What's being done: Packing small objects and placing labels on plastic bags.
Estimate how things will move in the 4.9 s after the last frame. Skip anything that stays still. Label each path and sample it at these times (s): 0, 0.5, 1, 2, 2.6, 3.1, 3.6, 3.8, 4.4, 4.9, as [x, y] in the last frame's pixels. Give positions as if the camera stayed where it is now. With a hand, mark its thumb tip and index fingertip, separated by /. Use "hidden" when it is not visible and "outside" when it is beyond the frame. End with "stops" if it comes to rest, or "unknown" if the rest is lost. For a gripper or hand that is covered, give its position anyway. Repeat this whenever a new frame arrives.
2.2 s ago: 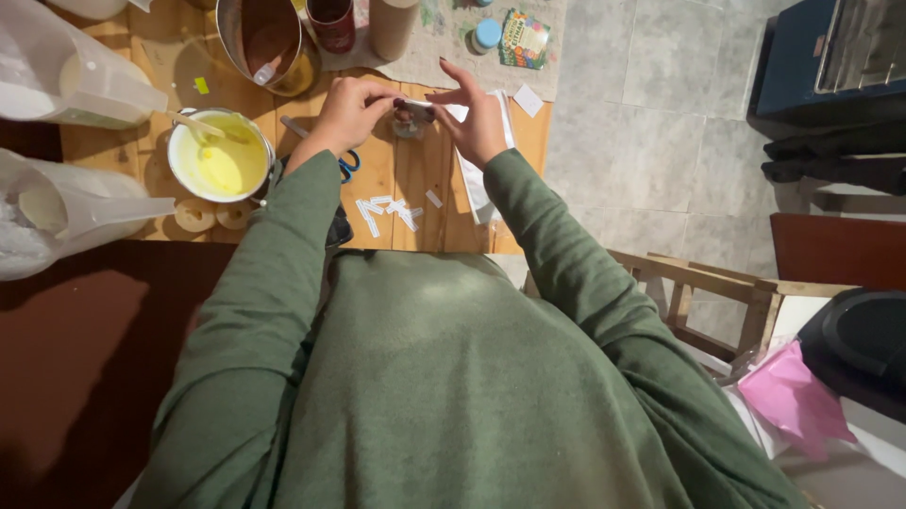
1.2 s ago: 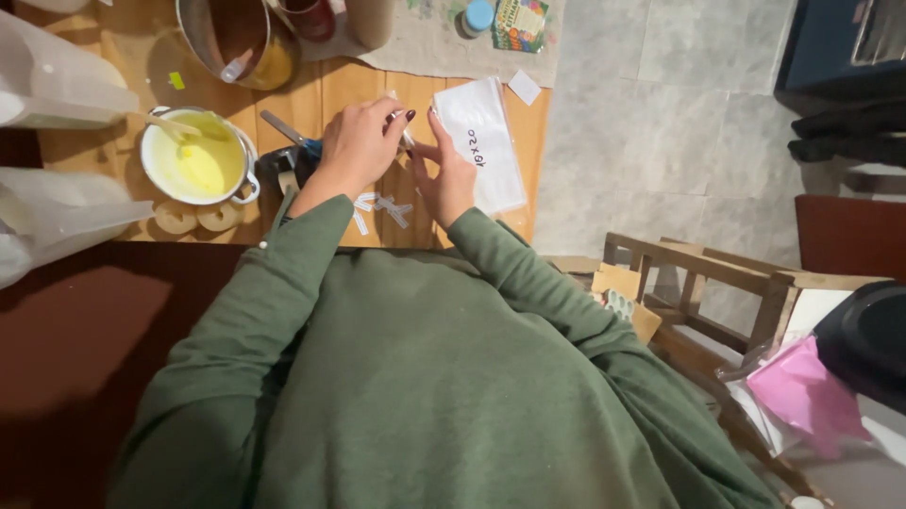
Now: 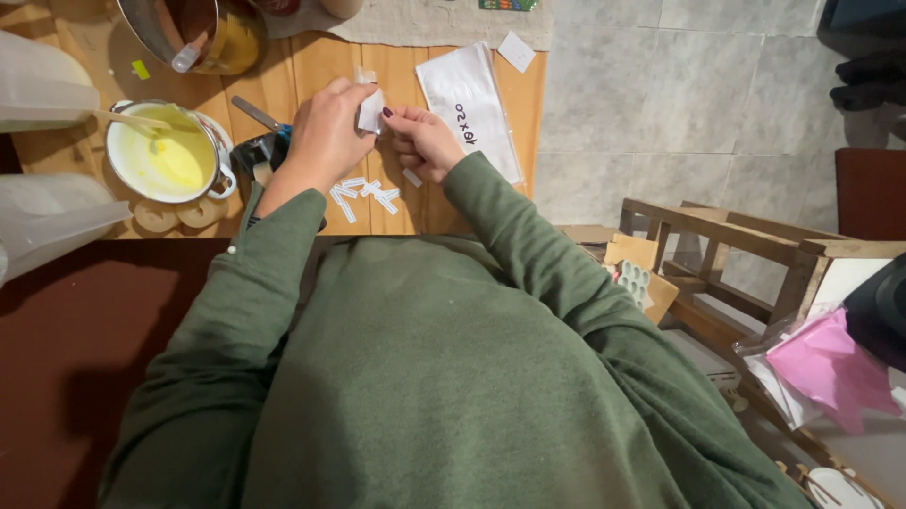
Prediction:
bagged bear figurine with printed card: [371, 113] [370, 118] [368, 116] [374, 112] [369, 10] outside outside outside outside outside
left hand: [372, 134]/[374, 90] [371, 138]/[376, 91] [372, 137]/[373, 89] [351, 94]/[353, 88] outside outside outside outside outside outside
right hand: [388, 115]/[391, 120] [380, 111]/[393, 125] [378, 130]/[392, 149] [401, 131]/[400, 108] outside outside unknown

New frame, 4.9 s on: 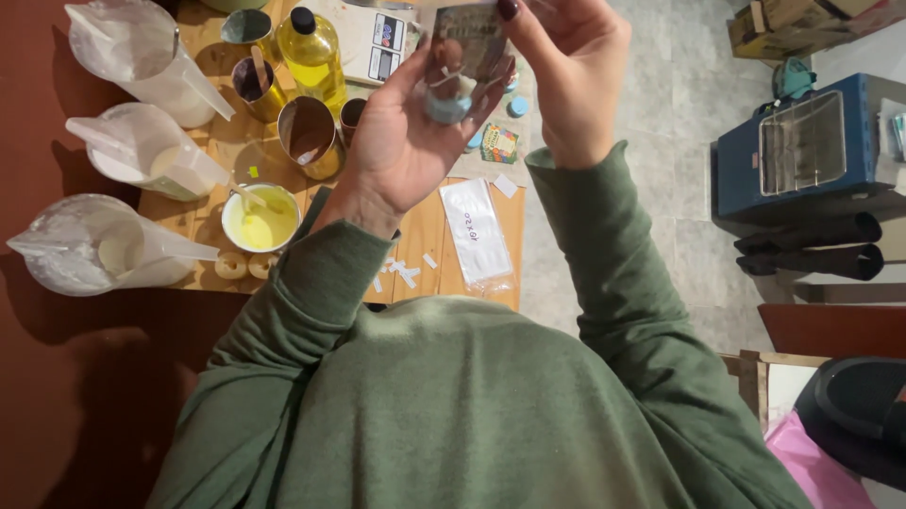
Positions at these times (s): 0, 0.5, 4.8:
bagged bear figurine with printed card: [462, 59] [439, 46] [453, 70]
left hand: [418, 46]/[460, 38] [333, 33]/[446, 19] [343, 37]/[472, 36]
right hand: [517, 10]/outside [600, 52]/[569, 11] [515, 12]/[507, 9]

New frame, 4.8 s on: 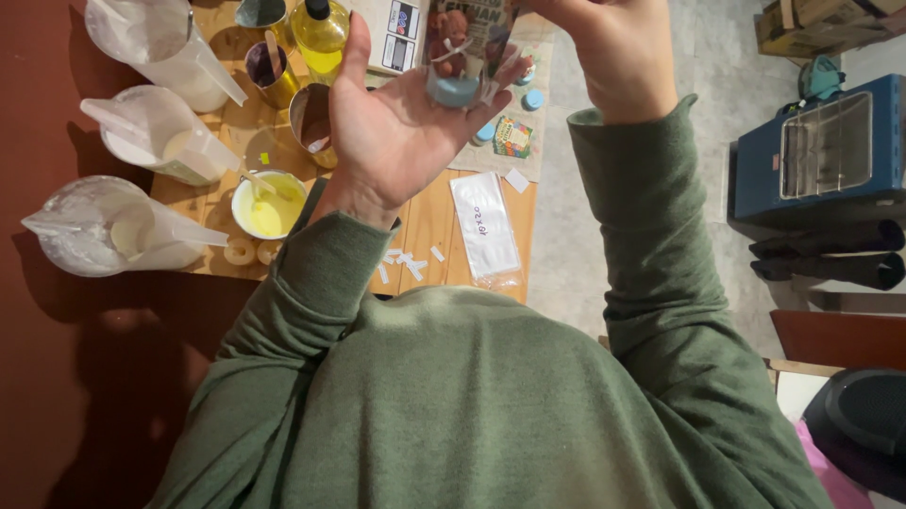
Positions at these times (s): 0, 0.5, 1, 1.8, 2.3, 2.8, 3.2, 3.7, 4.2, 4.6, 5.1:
bagged bear figurine with printed card: [464, 49] [466, 48] [464, 49] [472, 62] [501, 125] [518, 153] [513, 156] stops
left hand: [352, 14]/[485, 14] [349, 16]/[483, 15] [349, 16]/[486, 20] [375, 46]/[485, 55] [466, 217]/[481, 173] [474, 252]/[492, 192] [471, 252]/[485, 204] [456, 243]/[477, 208] [442, 223]/[474, 203] [440, 225]/[474, 198] [436, 222]/[469, 193]
right hand: outside outside outside [527, 6]/[522, 17] [596, 86]/[574, 89] [633, 91]/[600, 105] [631, 94]/[593, 104] [631, 100]/[593, 113] [626, 97]/[593, 110] [627, 100]/[598, 114] [632, 92]/[595, 106]

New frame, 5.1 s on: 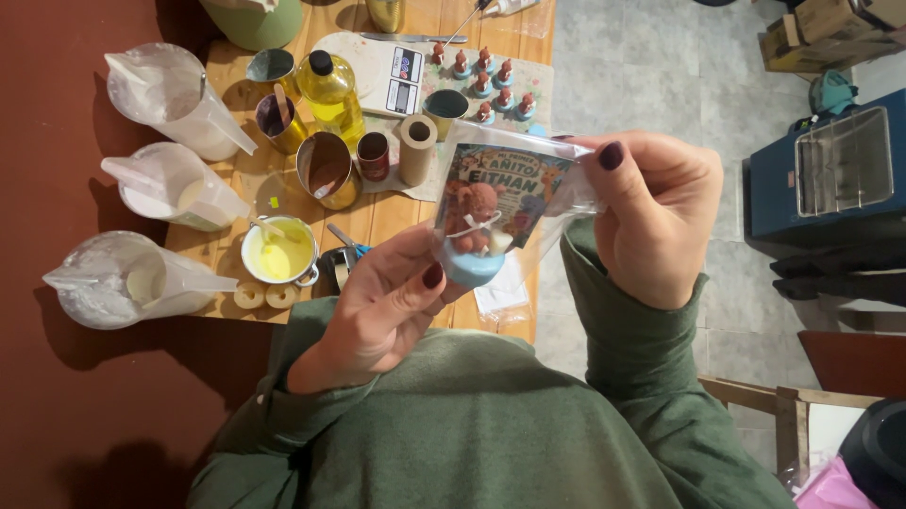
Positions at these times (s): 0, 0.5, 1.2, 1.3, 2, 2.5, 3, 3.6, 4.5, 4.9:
bagged bear figurine with printed card: [497, 202] [488, 197] [454, 176] [450, 177] [459, 189] [444, 186] [428, 181] [433, 183] [404, 214] [386, 208]
left hand: [429, 272]/[461, 241] [429, 271]/[461, 244] [381, 198]/[414, 194] [390, 195]/[422, 184] [395, 195]/[436, 182] [391, 183]/[418, 172] [392, 186]/[408, 183] [401, 191]/[417, 183] [376, 252]/[377, 245] [378, 283]/[381, 265]
right hand: [609, 148]/[576, 159] [615, 141]/[577, 153] [501, 180]/[496, 163] [497, 182]/[488, 163] [468, 255]/[481, 202] [467, 208]/[469, 177] [479, 184]/[480, 165] [479, 157]/[476, 155] [417, 201]/[412, 196] [400, 200]/[393, 186]

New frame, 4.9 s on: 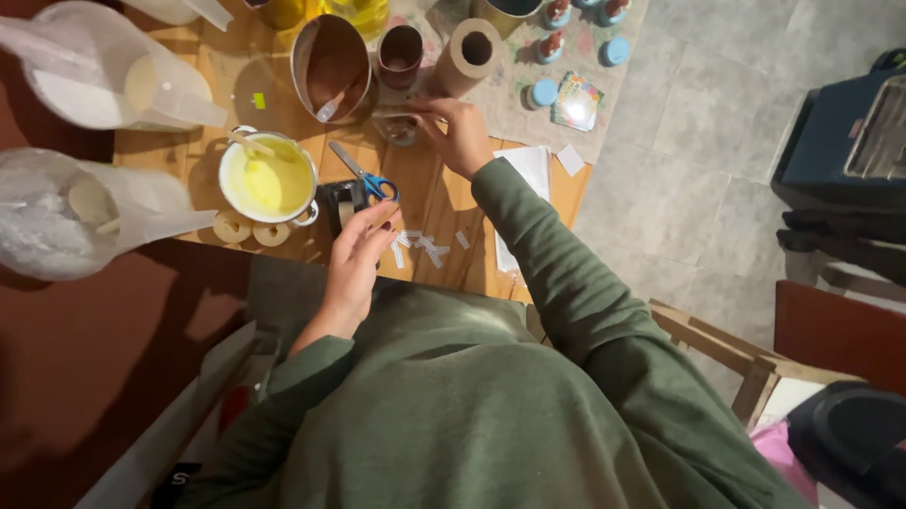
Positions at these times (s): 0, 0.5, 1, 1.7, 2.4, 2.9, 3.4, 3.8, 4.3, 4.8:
bagged bear figurine with printed card: [399, 124] [405, 152] stops
left hand: [384, 230]/[388, 206] [398, 217]/[409, 220] [395, 274]/[406, 253] [515, 278]/[518, 269] [518, 279]/[522, 271] [514, 291]/[511, 243] stops
right hand: [420, 120]/[413, 100] [566, 227]/[566, 219] [555, 264]/[556, 252] [539, 284]/[538, 276] [533, 276]/[525, 260] [533, 275]/[520, 254] [516, 277]/[507, 252] [522, 287]/[520, 273] [528, 274]/[526, 265] [530, 284]/[533, 280]

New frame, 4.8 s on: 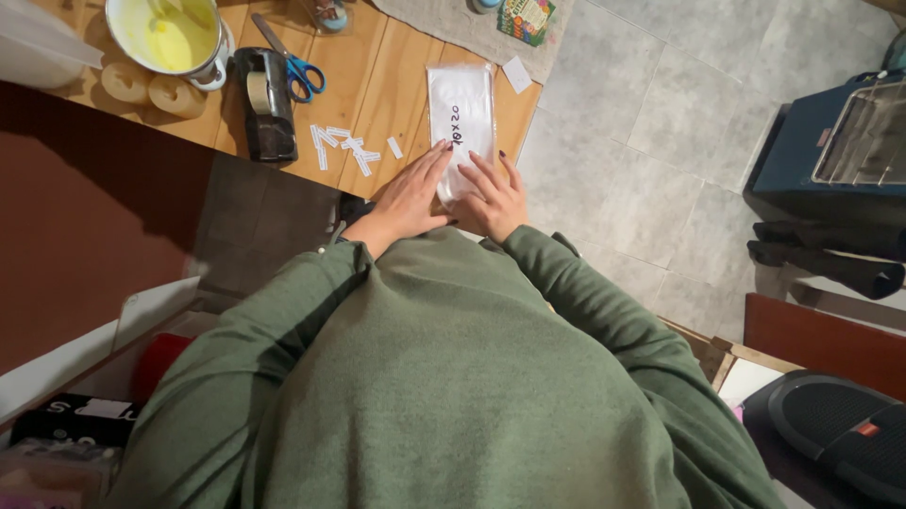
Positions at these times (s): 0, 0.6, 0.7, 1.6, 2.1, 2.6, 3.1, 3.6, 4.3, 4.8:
empty clear plastic bag: hidden [459, 207] [460, 210] [484, 154] [460, 149] [467, 156] [464, 145] [459, 147] [450, 139] [450, 138]
left hand: [450, 218]/[448, 150] [441, 203]/[456, 166] [446, 203]/[457, 165] [462, 138]/[468, 128] [429, 125]/[425, 123] [392, 145]/[404, 143] [378, 120]/[383, 117] [377, 109]/[367, 91] [388, 101]/[370, 80] [394, 104]/[393, 68]
right hand: [467, 204]/[471, 200] [463, 237]/[463, 228] [470, 240]/[465, 229] [508, 136]/[516, 113] [489, 147]/[503, 146] [547, 139]/[549, 137] [557, 145]/[555, 147] [544, 155]/[545, 153] [515, 180]/[520, 166] [512, 185]/[513, 177]

